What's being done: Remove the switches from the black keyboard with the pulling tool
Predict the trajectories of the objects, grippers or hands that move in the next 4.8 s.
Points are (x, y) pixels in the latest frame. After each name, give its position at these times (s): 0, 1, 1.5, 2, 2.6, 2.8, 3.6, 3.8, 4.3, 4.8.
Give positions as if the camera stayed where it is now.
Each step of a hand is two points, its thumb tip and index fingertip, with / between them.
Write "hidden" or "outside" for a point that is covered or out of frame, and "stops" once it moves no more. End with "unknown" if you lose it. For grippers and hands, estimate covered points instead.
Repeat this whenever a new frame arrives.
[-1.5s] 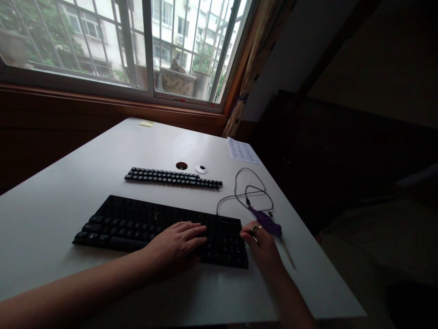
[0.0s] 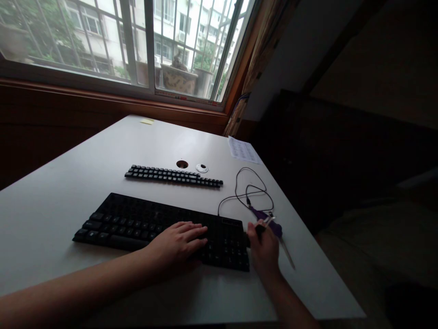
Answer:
black-handled keycap and switch puller: (261, 228) (217, 216) (216, 222) (215, 221) (219, 219) (220, 218) (222, 217) (234, 213) (226, 225) (214, 228)
black keycap: (246, 240) (195, 219) (194, 223) (194, 225) (197, 230) (197, 230) (198, 228) (197, 225) stops
left hand: (197, 261)/(208, 243) (194, 218)/(197, 209) (195, 227)/(196, 211) (196, 230)/(190, 217) (197, 235)/(184, 226) (197, 237)/(185, 229) (195, 237)/(185, 232) (195, 230)/(182, 225) (194, 223)/(188, 217) (195, 224)/(189, 218)
right hand: (248, 225)/(253, 236) (202, 220)/(203, 219) (201, 227)/(201, 224) (202, 227)/(201, 225) (206, 223)/(207, 225) (207, 221)/(208, 226) (208, 219)/(209, 223) (222, 212)/(222, 218) (211, 222)/(208, 217) (196, 234)/(197, 217)

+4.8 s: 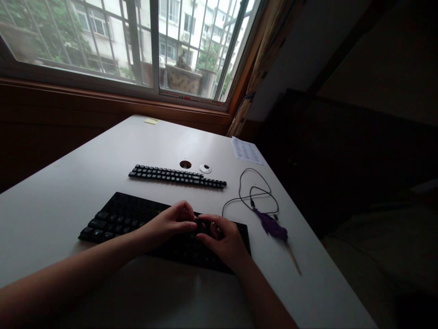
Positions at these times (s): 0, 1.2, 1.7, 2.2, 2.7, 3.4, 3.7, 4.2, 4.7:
black-handled keycap and switch puller: (218, 230) (236, 192) (237, 197) (234, 195) (234, 195) (234, 196) (234, 196) (236, 196) (252, 194)
black keycap: (201, 224) (228, 191) stops
left hand: (198, 225)/(192, 219) (199, 225)/(199, 223) (198, 226)/(199, 224) stops
right hand: (199, 236)/(200, 218) (229, 195)/(228, 187) (232, 197)/(229, 190) (231, 195)/(226, 189) (230, 195)/(226, 188) (230, 196)/(225, 189) (230, 196)/(225, 189) (230, 195)/(227, 188) (246, 188)/(242, 188)

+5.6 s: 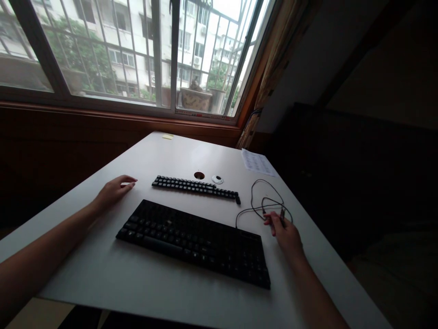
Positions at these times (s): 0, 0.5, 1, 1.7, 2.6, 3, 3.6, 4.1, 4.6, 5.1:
black-handled keycap and switch puller: (282, 219) (278, 227) (277, 225) (284, 225) (290, 227) (293, 227) (257, 213) (160, 199) (158, 207) (148, 207)
left hand: (137, 184)/(137, 182) (143, 192)/(148, 184) (144, 191)/(149, 182) (143, 191)/(146, 185) (145, 198)/(148, 198) (145, 201)/(147, 202) (148, 206)/(146, 209) stops
right hand: (273, 213)/(266, 216) (270, 219)/(266, 223) (269, 220)/(269, 222) (279, 219)/(273, 223) unknown

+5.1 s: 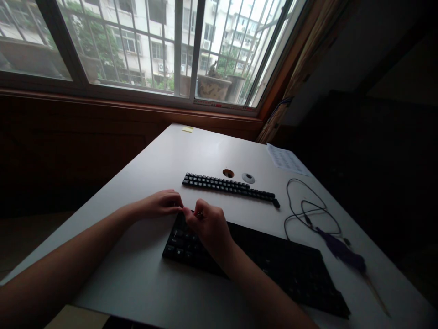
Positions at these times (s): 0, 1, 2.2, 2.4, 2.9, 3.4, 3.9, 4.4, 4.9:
black-handled keycap and switch puller: (194, 214) (182, 214) (190, 205) (198, 203) (206, 200) (206, 200) (206, 200) (213, 200) (217, 199)
wide black keycap: hidden hidden hidden hidden (185, 206) (184, 202) (184, 208) (184, 209) (180, 193)
left hand: (182, 210)/(181, 210) (181, 212)/(182, 210) (181, 213)/(179, 211) (181, 205)/(182, 204) (184, 213)/(187, 206) (184, 207)/(186, 202) (183, 212)/(186, 207) (180, 211)/(184, 208) (181, 198)/(180, 192)
right hand: (185, 212)/(197, 221) (169, 219)/(176, 226) (179, 212)/(184, 221) (185, 203)/(188, 213) (194, 193)/(192, 204) (195, 193)/(192, 200) (194, 193)/(193, 204) (201, 192)/(200, 202) (212, 190)/(205, 203)

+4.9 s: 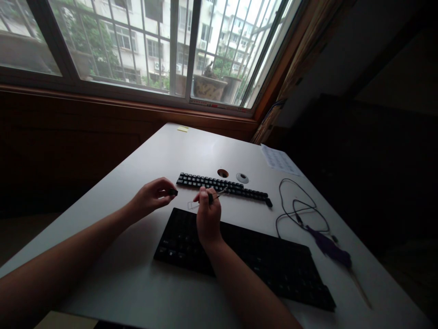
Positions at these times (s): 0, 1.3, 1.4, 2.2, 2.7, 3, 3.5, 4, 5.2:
black-handled keycap and switch puller: (210, 198) (188, 203) stops
wide black keycap: (173, 193) (175, 191) (176, 191) (178, 188) stops
left hand: (174, 197)/(174, 191) (172, 194)/(168, 193) (173, 193)/(168, 193) (174, 190)/(172, 191) stops
right hand: (205, 190)/(198, 203) (192, 204)/(181, 196) (191, 205)/(180, 196) (189, 204)/(181, 195) stops

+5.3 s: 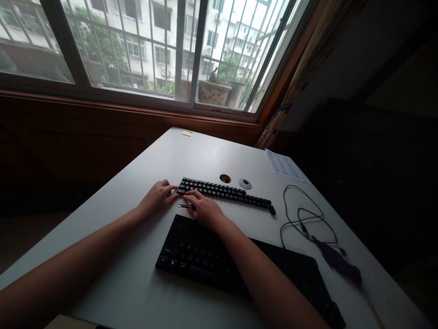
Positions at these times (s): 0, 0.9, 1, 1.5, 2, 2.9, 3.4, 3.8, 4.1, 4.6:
black-handled keycap and switch puller: (190, 207) (202, 186) (203, 189) (189, 224) (187, 230) (183, 237) (189, 232) (205, 218) (209, 217) (209, 218)
left hand: (178, 194)/(179, 189) (175, 195)/(172, 192) (174, 197)/(171, 195) (177, 218)/(182, 211) (176, 221)/(181, 218) (176, 222)/(181, 218) (177, 221)/(180, 218) (181, 212)/(184, 211) (187, 217)/(194, 212) (188, 222)/(196, 210)
right hand: (189, 209)/(182, 198) (199, 192)/(195, 198) (200, 195)/(195, 203) (180, 230)/(182, 236) (177, 242)/(181, 241) (175, 245)/(179, 246) (180, 237)/(184, 238) (191, 223)/(193, 225) (195, 220)/(196, 223) (196, 222)/(195, 223)

